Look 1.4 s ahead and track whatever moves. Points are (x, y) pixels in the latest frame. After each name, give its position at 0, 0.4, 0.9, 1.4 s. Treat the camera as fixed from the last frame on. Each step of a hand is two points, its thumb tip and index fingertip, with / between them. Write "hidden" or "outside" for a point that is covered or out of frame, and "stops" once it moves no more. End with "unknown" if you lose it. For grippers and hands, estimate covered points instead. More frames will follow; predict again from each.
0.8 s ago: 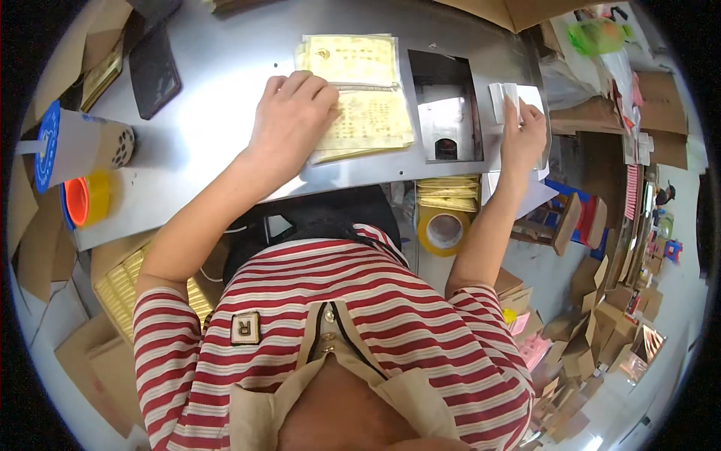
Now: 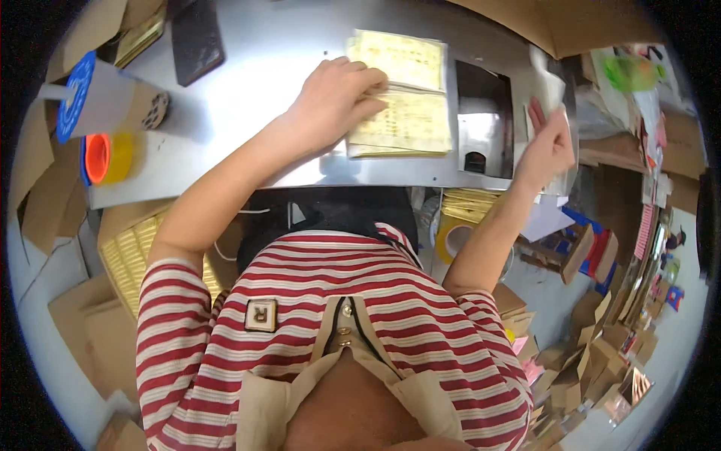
gold printed sheet in clear plastic sleeve: (399, 91) (405, 107) (396, 106) (462, 149)
small white paper slip: (546, 82) (404, 87) hidden hidden
left hand: (378, 105)/(373, 89) (381, 111)/(375, 99) (380, 121)/(375, 100) (465, 126)/(467, 119)
right hand: (543, 104)/(532, 97) (440, 96)/(423, 89) (450, 107)/(453, 98) (538, 118)/(540, 120)

